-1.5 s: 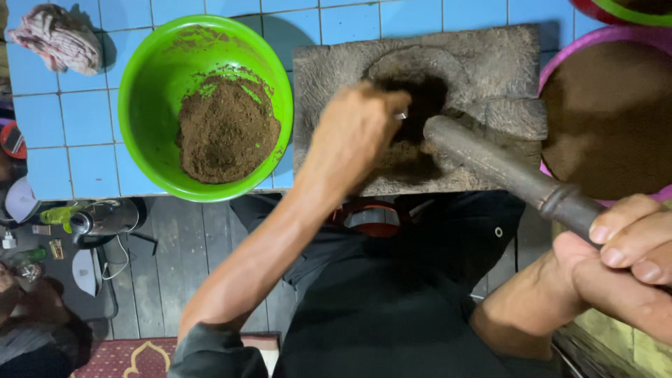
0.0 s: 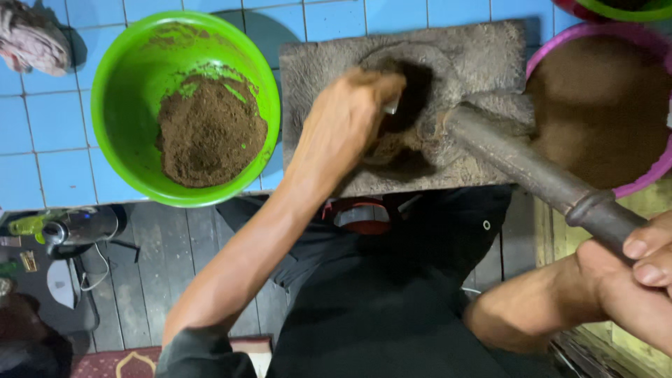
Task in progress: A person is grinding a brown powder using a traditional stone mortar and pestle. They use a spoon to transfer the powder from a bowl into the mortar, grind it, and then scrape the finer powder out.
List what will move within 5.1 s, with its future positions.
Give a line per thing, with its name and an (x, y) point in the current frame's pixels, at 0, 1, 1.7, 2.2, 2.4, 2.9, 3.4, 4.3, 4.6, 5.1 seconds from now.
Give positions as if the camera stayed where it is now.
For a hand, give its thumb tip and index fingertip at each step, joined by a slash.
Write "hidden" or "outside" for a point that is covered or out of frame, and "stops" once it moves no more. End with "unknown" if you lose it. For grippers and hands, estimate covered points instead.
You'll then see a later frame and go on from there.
dark wooden pestle: (556, 187) (526, 157) (424, 104) (456, 121) (447, 141) (414, 130) (437, 129) (469, 119) (449, 99) (452, 110)
metal spoon: (392, 105) (374, 99) (359, 83) (352, 88) (358, 85) (355, 81) (349, 97) (345, 95) (338, 95) (340, 89)
left hand: (379, 95)/(381, 120) (371, 100)/(382, 97) (362, 84)/(370, 72) (358, 83)/(368, 68) (361, 84)/(368, 70) (360, 83)/(368, 69) (362, 88)/(369, 72) (360, 87)/(367, 71) (359, 86)/(366, 68) (355, 87)/(362, 73)
right hand: outside/(647, 278) (586, 168)/(591, 214) (449, 88)/(453, 115) (540, 112)/(517, 129) (506, 126)/(516, 126) (448, 143)/(460, 133) (479, 118)/(478, 161) (525, 121)/(533, 145) (536, 76)/(545, 74) (503, 88)/(520, 108)

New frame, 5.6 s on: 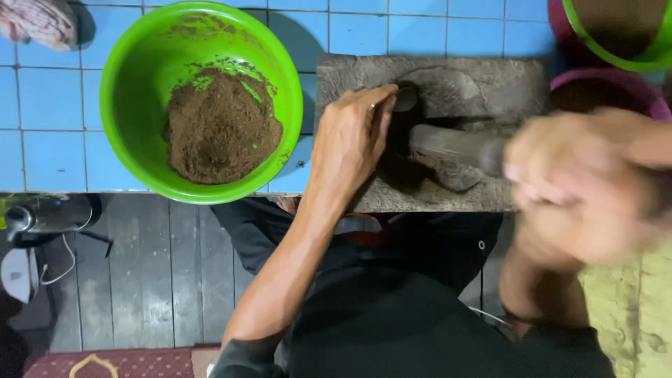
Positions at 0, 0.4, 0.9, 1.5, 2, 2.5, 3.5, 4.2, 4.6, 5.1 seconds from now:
dark wooden pestle: (494, 155) (483, 141) (507, 136) (547, 206) (559, 212) (559, 207) (542, 204) (543, 202) (544, 197) (545, 183)
metal spoon: (386, 101) (377, 102) (385, 98) (411, 119) (439, 130) (441, 94) (415, 136) (424, 146) (424, 121) (366, 94)
left hand: (387, 99)/(396, 90) (390, 95)/(398, 83) (392, 97)/(401, 83) (407, 120)/(397, 133) (427, 138)/(425, 140) (428, 91)/(438, 105) (398, 140)/(395, 153) (414, 153)/(422, 150) (416, 118)/(409, 136) (368, 96)/(375, 101)
right hand: (638, 176)/(561, 188) (533, 176)/(544, 162) (586, 147)/(613, 127) (570, 242)/(579, 275) (670, 324)/(651, 296) outside/(644, 291) outside/(627, 280) outside/(630, 278) (669, 274)/(632, 273) outside/(652, 245)

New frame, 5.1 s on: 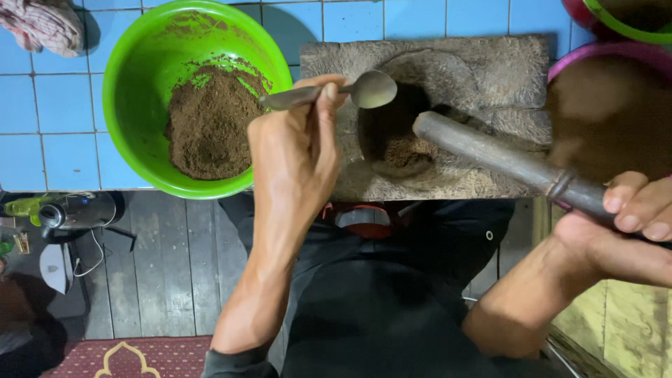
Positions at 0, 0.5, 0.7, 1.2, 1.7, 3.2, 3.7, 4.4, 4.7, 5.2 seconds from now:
dark wooden pestle: (541, 176) (540, 179) (539, 177) (539, 174) (539, 180) (461, 136) (458, 104) (449, 118) (443, 126) (443, 121)
metal spoon: (334, 92) (378, 102) (374, 102) (379, 111) (388, 118) (384, 71) (376, 72) (381, 82) stops
left hand: (334, 94)/(346, 98) (373, 97)/(373, 114) (376, 106)/(383, 103) (376, 112)/(383, 106) (386, 114)/(382, 135) (381, 74)/(387, 65) (376, 73)/(384, 61) (378, 81)/(388, 76) (380, 87)/(389, 81) (382, 81)/(386, 82)
right hand: outside/(658, 239) outside/(655, 237) outside/(655, 236) outside/(655, 237) outside/(650, 235) (507, 135)/(514, 155) (535, 58)/(508, 99) (500, 67)/(498, 119) (482, 80)/(495, 103) (469, 59)/(485, 92)

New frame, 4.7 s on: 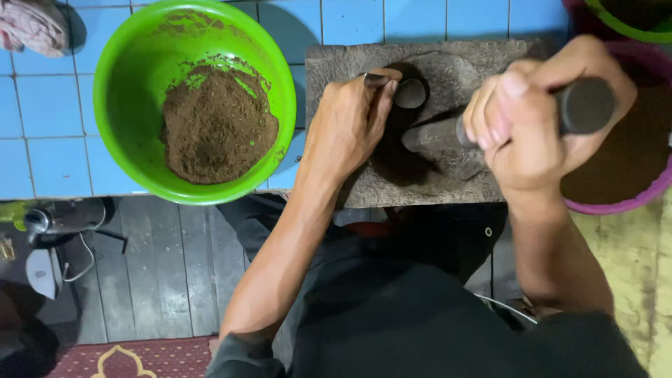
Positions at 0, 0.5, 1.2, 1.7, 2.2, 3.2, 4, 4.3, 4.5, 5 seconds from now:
dark wooden pestle: (464, 130) (467, 125) (516, 123) (509, 135) (478, 143) (460, 134) (447, 151) (483, 173) (473, 156) (534, 131)
metal spoon: (392, 84) (393, 84) (396, 79) (381, 98) (371, 99) (371, 98) (368, 106) (369, 112) (368, 118) (371, 103)
left hand: (392, 87)/(399, 80) (394, 81)/(396, 81) (394, 84)/(398, 81) (379, 104)/(385, 93) (366, 105)/(374, 89) (365, 99)/(373, 85) (365, 108)/(371, 92) (367, 118)/(373, 102) (368, 121)/(373, 104) (368, 106)/(374, 92)
right hand: (506, 83)/(519, 106) (496, 62)/(511, 96) (564, 65)/(550, 128) (561, 78)/(560, 118) (547, 114)/(540, 155) (516, 113)/(504, 151) (490, 135)/(496, 175) (532, 189)/(549, 179) (532, 180)/(530, 182) (547, 158)/(596, 169)

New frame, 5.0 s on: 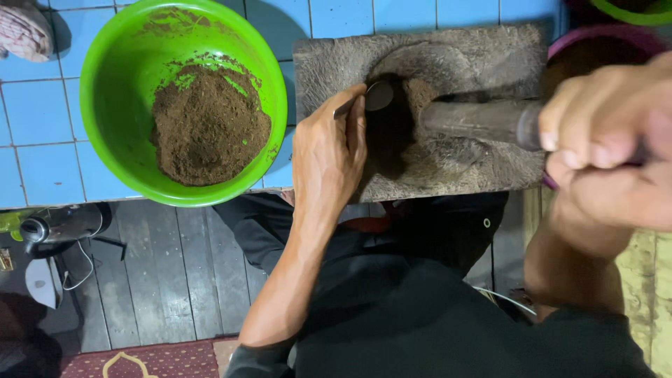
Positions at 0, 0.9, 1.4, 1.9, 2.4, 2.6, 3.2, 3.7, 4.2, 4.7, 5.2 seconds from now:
dark wooden pestle: (525, 124) (519, 99) (490, 94) (465, 108) (455, 130) (503, 146) (454, 152) (441, 149) (475, 137) (507, 134) (500, 125)
metal spoon: (361, 101) (357, 91) (356, 89) (347, 84) (356, 92) (354, 84) (349, 92) (353, 92) (345, 88) (350, 90) (355, 82)
left hand: (358, 104)/(363, 90) (353, 93)/(360, 83) (351, 90)/(358, 79) (341, 90)/(350, 78) (349, 92)/(357, 80) (348, 92)/(356, 80) (347, 98)/(354, 87) (347, 94)/(356, 84) (343, 91)/(351, 79) (345, 92)/(353, 81) (347, 92)/(359, 81)
right hand: (539, 151)/(587, 160) (541, 98)/(583, 109) (618, 85)/(539, 105) (553, 60)/(525, 105) (531, 104)/(495, 133) (529, 179)/(573, 182) (516, 138)/(535, 181) (474, 142)/(485, 188) (539, 150)/(538, 170) (532, 141)/(565, 153) (555, 116)/(531, 154)

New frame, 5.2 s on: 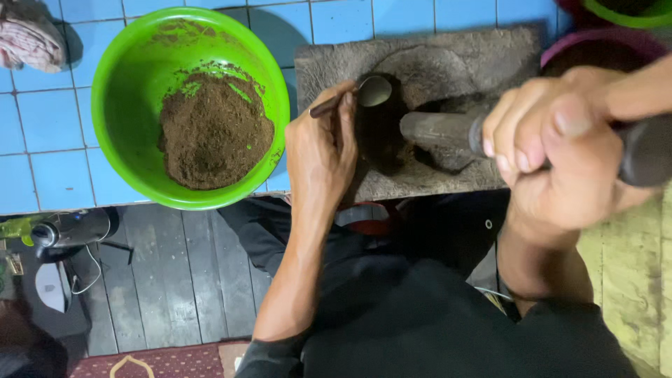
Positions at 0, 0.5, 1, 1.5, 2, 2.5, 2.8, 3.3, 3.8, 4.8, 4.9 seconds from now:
dark wooden pestle: (483, 134) (494, 162) (551, 200) (539, 205) (542, 199) (485, 150) (485, 133) (468, 144) (486, 160) (470, 125) (444, 120)
metal spoon: (351, 96) (353, 104) (414, 105) (388, 102) (388, 128) (366, 113) (371, 121) (372, 115) (373, 109) (359, 103) (359, 113)
left hand: (344, 105)/(355, 95) (351, 110)/(360, 96) (405, 106)/(412, 108) (386, 105)/(392, 100) (397, 130)/(400, 118) (379, 122)/(390, 100) (380, 122)/(397, 102) (382, 120)/(393, 105) (380, 110)/(388, 95) (364, 106)/(376, 87) (365, 105)/(377, 87)
right hand: (532, 126)/(514, 161) (585, 142)/(582, 167) (564, 241)/outside (662, 268)/(639, 268) (658, 243)/(653, 255) (530, 121)/(535, 163) (519, 68)/(531, 94) (504, 84)/(510, 111) (584, 150)/(545, 185) (570, 117)/(508, 142) (524, 100)/(489, 129)

